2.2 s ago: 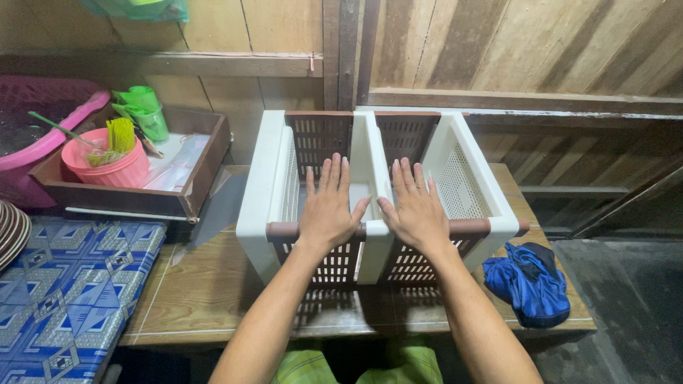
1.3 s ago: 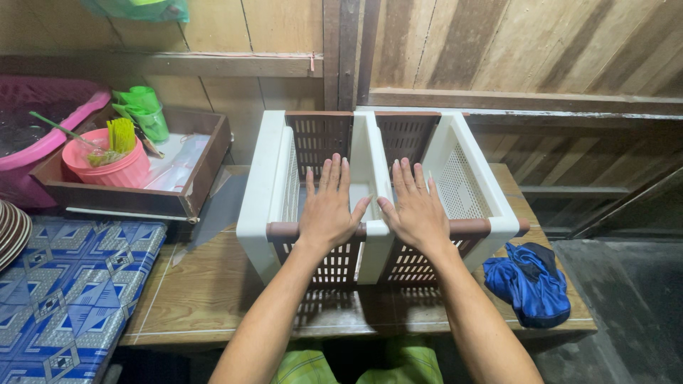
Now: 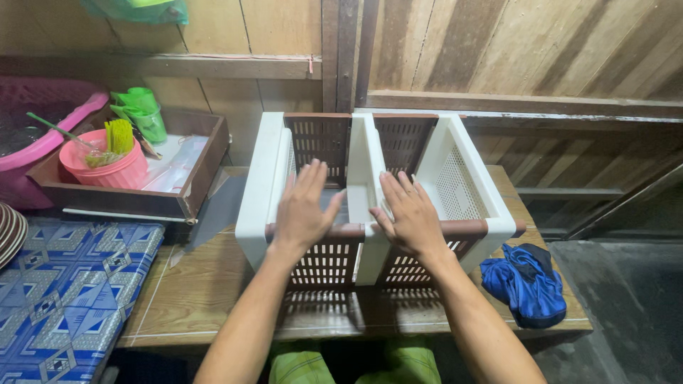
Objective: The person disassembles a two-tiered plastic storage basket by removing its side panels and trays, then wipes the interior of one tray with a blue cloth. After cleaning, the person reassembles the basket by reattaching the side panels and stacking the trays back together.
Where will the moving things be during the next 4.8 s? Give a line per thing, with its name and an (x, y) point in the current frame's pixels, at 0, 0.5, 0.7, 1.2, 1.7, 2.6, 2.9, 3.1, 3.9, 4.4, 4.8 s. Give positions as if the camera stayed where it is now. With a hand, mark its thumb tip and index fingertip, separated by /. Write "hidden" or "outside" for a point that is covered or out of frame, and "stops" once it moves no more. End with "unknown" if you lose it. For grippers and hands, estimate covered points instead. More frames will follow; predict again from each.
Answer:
white and brown plastic storage rack: (425, 198) (422, 198) (422, 195) (432, 195) (436, 199) stops
white perforated plastic tray: (267, 194) (272, 193) (269, 192) (280, 198) (277, 208) (284, 194) stops
brown slotted side panel: (317, 257) (318, 257) (317, 256) (335, 263) (341, 272) (333, 261) stops
brown slotted side panel: (318, 146) (318, 150) (316, 148) (322, 151) (317, 159) (333, 151) stops
left hand: (341, 195)/(323, 163) (280, 202)/(261, 191) (276, 202)/(259, 190) (293, 210)/(272, 195) (284, 235)/(274, 212) (273, 215)/(266, 197) (274, 209)/(279, 202) (278, 209)/(279, 204) (270, 210)/(271, 204) (269, 211)/(275, 205) (256, 199)/(268, 197)
right hand: (373, 210)/(384, 174) (311, 257)/(314, 219) (321, 246)/(327, 228) (344, 259)/(344, 221) (549, 203)/(563, 205) (535, 215)/(553, 211) (345, 242)/(354, 209) (303, 255)/(309, 221) (278, 254)/(289, 230) (288, 251)/(292, 234) (300, 241)/(306, 219)

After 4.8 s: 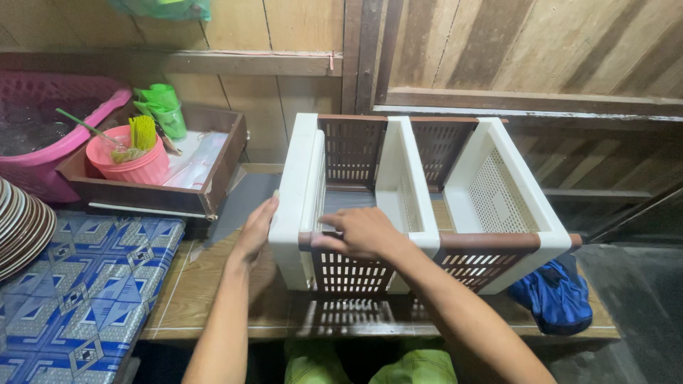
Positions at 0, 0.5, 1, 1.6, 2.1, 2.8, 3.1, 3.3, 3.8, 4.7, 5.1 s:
white and brown plastic storage rack: (463, 205) (460, 202) (455, 201) (459, 205) (472, 204) (459, 186) (461, 192) (461, 196) stops
white perforated plastic tray: (299, 196) (301, 192) (301, 193) (305, 195) (292, 195) (284, 191) (248, 203) (245, 212) (247, 241) (239, 247) (241, 241)
brown slotted side panel: (352, 266) (354, 263) (349, 265) (354, 269) (365, 266) (357, 245) (357, 253) stops
brown slotted side panel: (351, 153) (348, 144) (345, 144) (348, 149) (361, 149) (356, 134) (353, 142) stops
left hand: (274, 199)/(285, 196) (311, 128)/(288, 132) (315, 119)/(301, 133) (322, 119)/(306, 122) (302, 117)/(289, 125) (293, 154)/(289, 170) (260, 175)/(258, 181) (272, 195)/(260, 188) (300, 229)/(279, 215) (300, 238)/(282, 236) (288, 219)/(295, 220)
right hand: (318, 243)/(324, 220) (341, 131)/(345, 112) (336, 119)/(331, 110) (329, 121)/(333, 116) (342, 120)/(344, 116) (352, 244)/(357, 208) (365, 257)/(371, 226) (365, 254)/(371, 228) (366, 255)/(372, 232) (367, 253)/(371, 231) (388, 245)/(399, 217)

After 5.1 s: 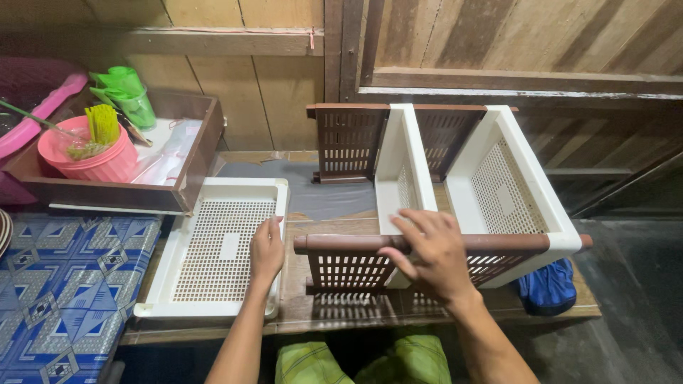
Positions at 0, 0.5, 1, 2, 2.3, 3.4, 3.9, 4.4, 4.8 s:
brown slotted side panel: (353, 263) (362, 266) (366, 272) (356, 273) (355, 274) (244, 262) (226, 261) (220, 270) (219, 269)
left hand: (276, 218)/(282, 218) (326, 236)/(322, 235) (404, 262)/(387, 231) (396, 255)/(391, 219) (335, 274)/(278, 238) (213, 236)/(225, 240) (208, 234)/(212, 249) (207, 240)/(202, 254) (210, 241)/(190, 249)
right hand: (385, 250)/(397, 219) (470, 220)/(470, 231) (423, 254)/(422, 219) (404, 257)/(400, 228) (403, 256)/(399, 233) (412, 255)/(419, 216) (413, 255)/(421, 215) (420, 249)/(440, 206) (422, 253)/(449, 205)

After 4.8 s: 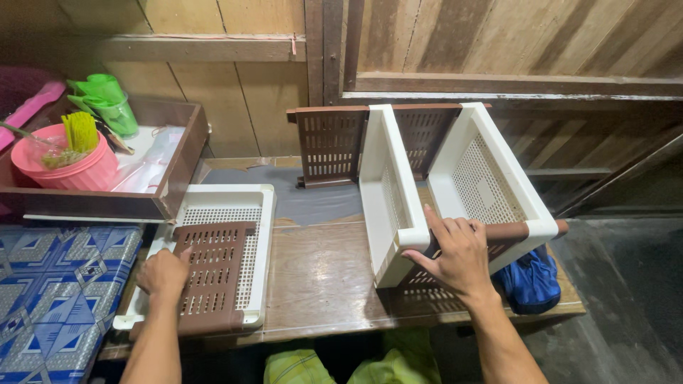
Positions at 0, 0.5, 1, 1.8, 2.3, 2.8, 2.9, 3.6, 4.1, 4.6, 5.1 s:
white and brown plastic storage rack: (451, 193) (455, 193) (456, 196) (428, 194) (410, 196) (411, 196) (410, 195) (410, 197) (408, 197) (398, 194) (397, 191)
brown slotted side panel: (330, 145) (330, 145) (330, 135) (357, 59) (372, 52) (394, 58) (392, 59) (393, 61) (367, 67) (329, 89) (308, 116)
left hand: (193, 250)/(171, 258) (364, 242)/(363, 249) (374, 241)/(375, 244) (357, 225)/(343, 220) (350, 211)/(327, 207) (363, 204)/(335, 195) (358, 200)/(328, 194) (341, 121)/(325, 104) (330, 140)/(308, 124) (320, 170)/(293, 160) (339, 213)/(305, 197)
right hand: (404, 255)/(428, 206) (409, 256)/(429, 211) (421, 257)/(442, 209) (517, 230)/(521, 193) (513, 229)/(491, 216) (507, 237)/(490, 219) (506, 237)/(489, 219) (428, 256)/(457, 247) (470, 240)/(490, 218) (487, 204)/(472, 189) (487, 176)/(473, 175)

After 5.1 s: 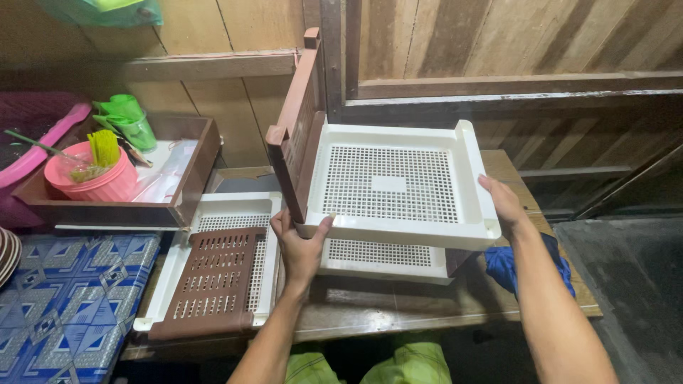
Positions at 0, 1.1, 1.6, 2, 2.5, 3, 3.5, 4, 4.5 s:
brown slotted side panel: (300, 128) (300, 135) (266, 107) (218, 207) (212, 261) (211, 267) (212, 265) (211, 259) (211, 259)
left hand: (332, 218)/(301, 204) (303, 196)/(302, 186) (264, 178)/(263, 167) (195, 266)/(188, 241) (171, 311)/(189, 280) (197, 324)/(197, 281) (205, 322)/(197, 288) (262, 289)/(242, 261) (326, 247)/(311, 210)
right hand: (482, 179)/(469, 178) (394, 239)/(411, 225) (395, 237)/(414, 227) (393, 236)/(412, 226) (391, 237)/(409, 222) (390, 238)/(408, 223) (395, 239)/(406, 217) (408, 234)/(428, 205) (497, 219)/(490, 205)

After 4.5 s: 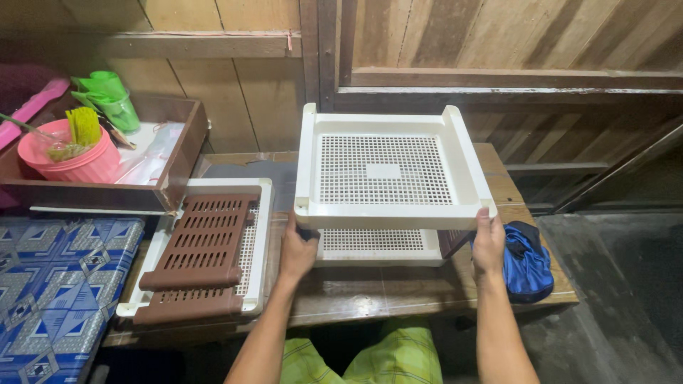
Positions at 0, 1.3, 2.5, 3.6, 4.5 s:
white and brown plastic storage rack: (386, 186) (353, 191) (349, 193) (353, 193) (352, 186)
left hand: (316, 233)/(301, 196) (286, 232)/(270, 215) (273, 233)/(277, 237) (285, 233)/(276, 223) (284, 124)/(285, 133)
right hand: (485, 208)/(477, 195) (446, 206)/(455, 193) (254, 241)/(249, 211) (408, 141)/(426, 150) (415, 133)/(417, 145)

